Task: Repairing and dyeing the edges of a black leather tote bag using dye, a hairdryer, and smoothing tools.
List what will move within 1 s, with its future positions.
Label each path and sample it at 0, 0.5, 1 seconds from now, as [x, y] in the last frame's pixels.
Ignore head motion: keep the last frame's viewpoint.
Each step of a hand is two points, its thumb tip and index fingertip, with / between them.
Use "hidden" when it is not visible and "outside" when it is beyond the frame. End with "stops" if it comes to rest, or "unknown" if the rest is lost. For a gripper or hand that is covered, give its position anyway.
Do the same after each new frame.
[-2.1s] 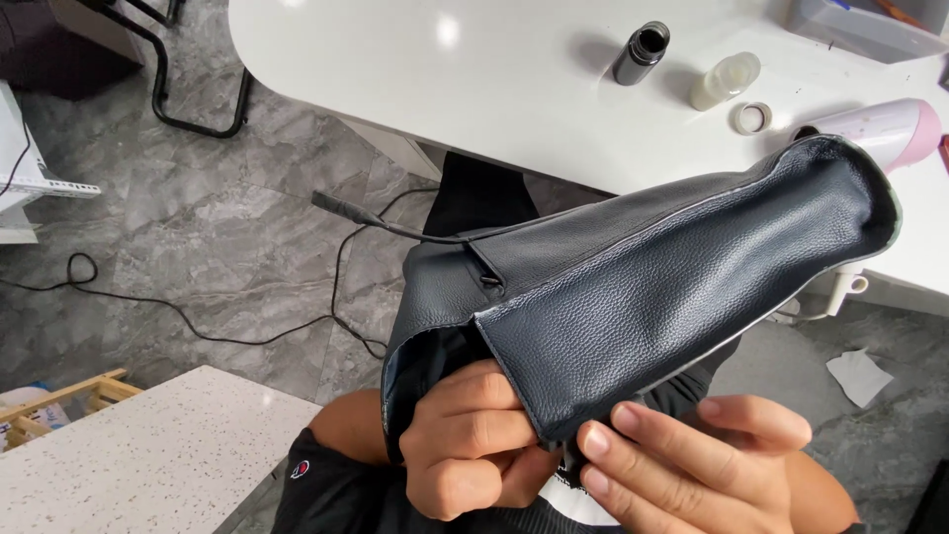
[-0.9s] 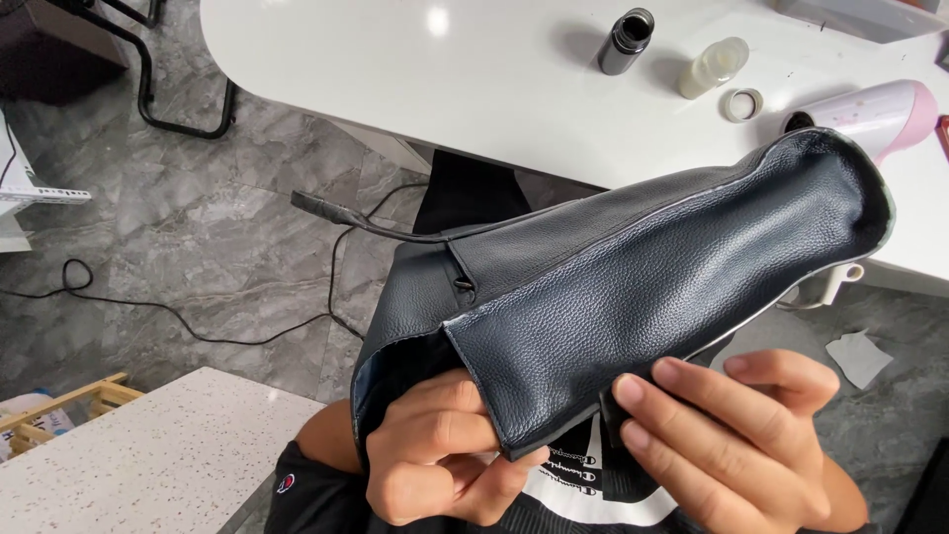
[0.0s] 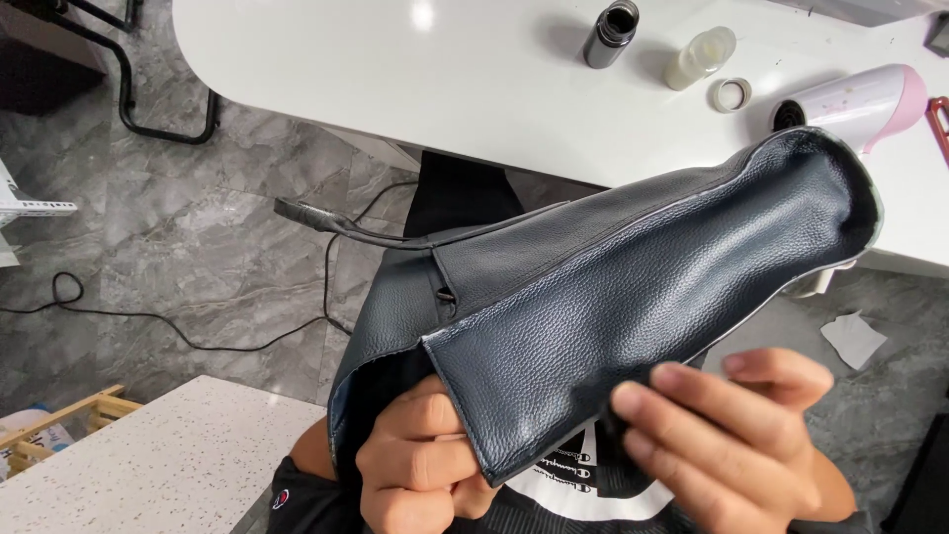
yellow-backed sandpaper piece: [614, 418] [643, 407] hidden
right hand: [635, 434]/[642, 432] [651, 428]/[657, 418] [674, 433]/[667, 414]

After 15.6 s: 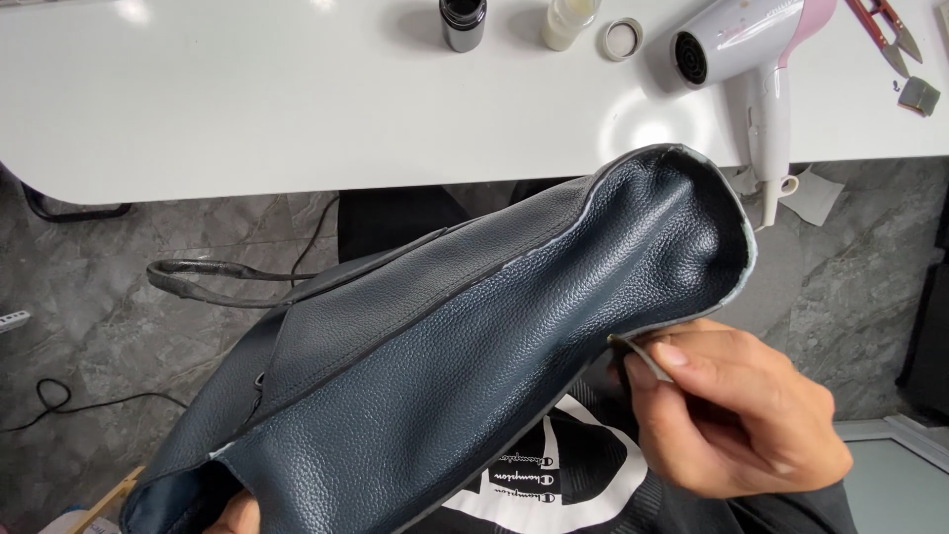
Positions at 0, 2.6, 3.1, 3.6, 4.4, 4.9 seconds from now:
black leather tote bag: hidden [439, 377] [403, 333] [408, 357] [390, 349] [393, 356]
yellow-backed sandpaper piece: [644, 357] [702, 419] [677, 417] [675, 436] [597, 425] [599, 430]
right hand: [646, 358]/[669, 337] [693, 406]/[736, 395] [678, 402]/[688, 397] [653, 402]/[706, 422] [616, 435]/[621, 421] [617, 445]/[619, 432]

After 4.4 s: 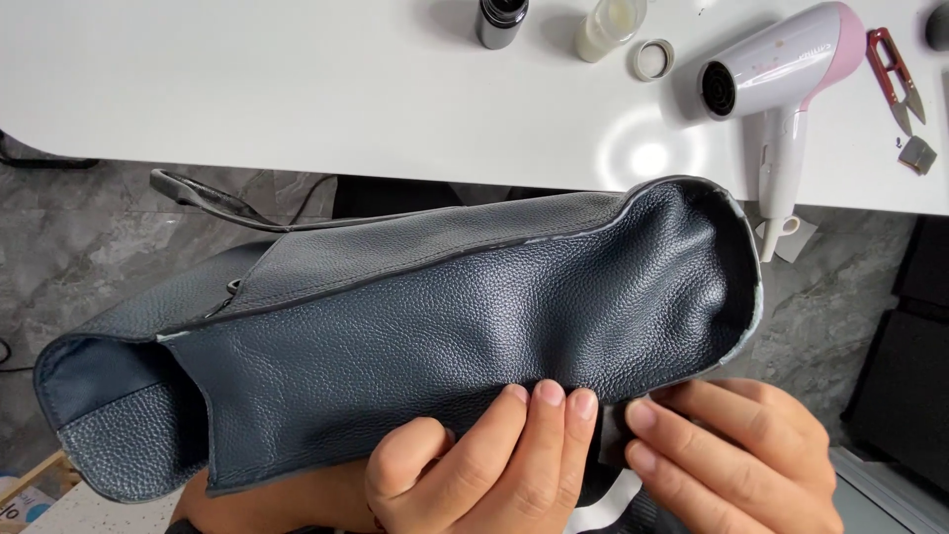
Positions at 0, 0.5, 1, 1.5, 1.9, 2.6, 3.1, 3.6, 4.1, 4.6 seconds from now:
black leather tote bag: [408, 329] [409, 337] [401, 338] [400, 335] [400, 344] [388, 350] [387, 347] [382, 357] [390, 369] [400, 384]
yellow-backed sandpaper piece: [615, 430] [616, 435] [714, 445] [661, 427] [633, 391] [614, 384] [626, 376] [726, 409] [690, 437] [629, 436]
left hand: [568, 421]/[582, 392] [567, 438]/[586, 416] [567, 433]/[576, 409] [563, 420]/[568, 391] [568, 431]/[575, 405] [566, 437]/[566, 415] [572, 440]/[576, 420] [561, 444]/[570, 421] [566, 459]/[574, 431] [575, 465]/[610, 451]
right hand: [634, 442]/[643, 428] [634, 452]/[639, 439] [686, 398]/[754, 432] [626, 412]/[653, 437] [617, 437]/[659, 409] [604, 421]/[622, 393] [602, 444]/[602, 411] [694, 401]/[732, 417] [658, 440]/[736, 393] [648, 452]/[679, 439]

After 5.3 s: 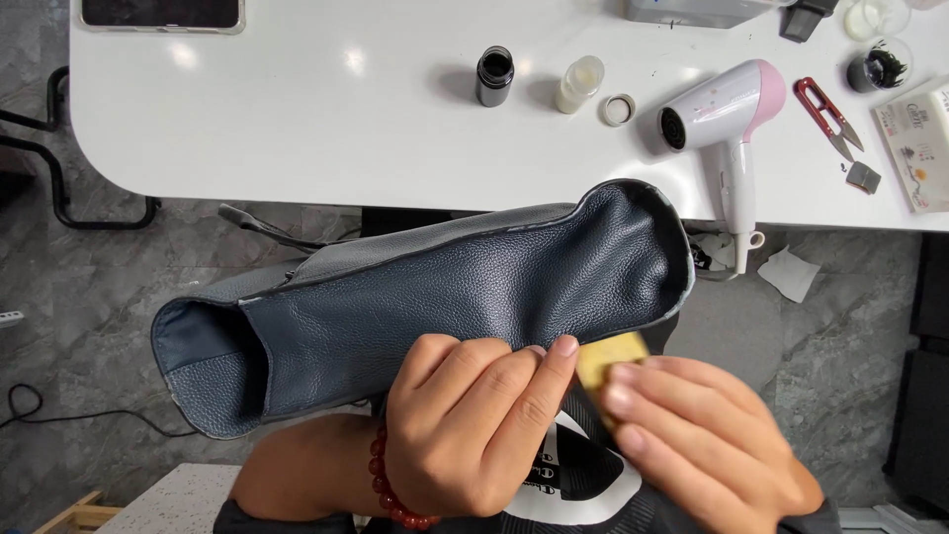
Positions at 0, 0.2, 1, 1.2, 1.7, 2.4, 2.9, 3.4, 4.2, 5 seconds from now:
yellow-backed sandpaper piece: [612, 366] [617, 343] [591, 346] [605, 338] [599, 344] [604, 348] [654, 350] [623, 359] [640, 357] [682, 368]
left hand: [560, 374]/[570, 332] [554, 379]/[560, 340] [542, 368]/[545, 344] [543, 371]/[543, 351] [548, 369]/[545, 353] [543, 384]/[556, 362] [547, 386]/[559, 369] [548, 387]/[555, 371] [540, 391]/[551, 371] [548, 388]/[562, 371]
right hand: [618, 439]/[638, 416] [615, 380]/[634, 371] [585, 364]/[577, 357] [610, 361]/[603, 346] [602, 383]/[591, 362] [600, 382]/[584, 374] [619, 396]/[619, 385] [617, 407]/[602, 401] [632, 397]/[616, 390] [665, 418]/[663, 410]

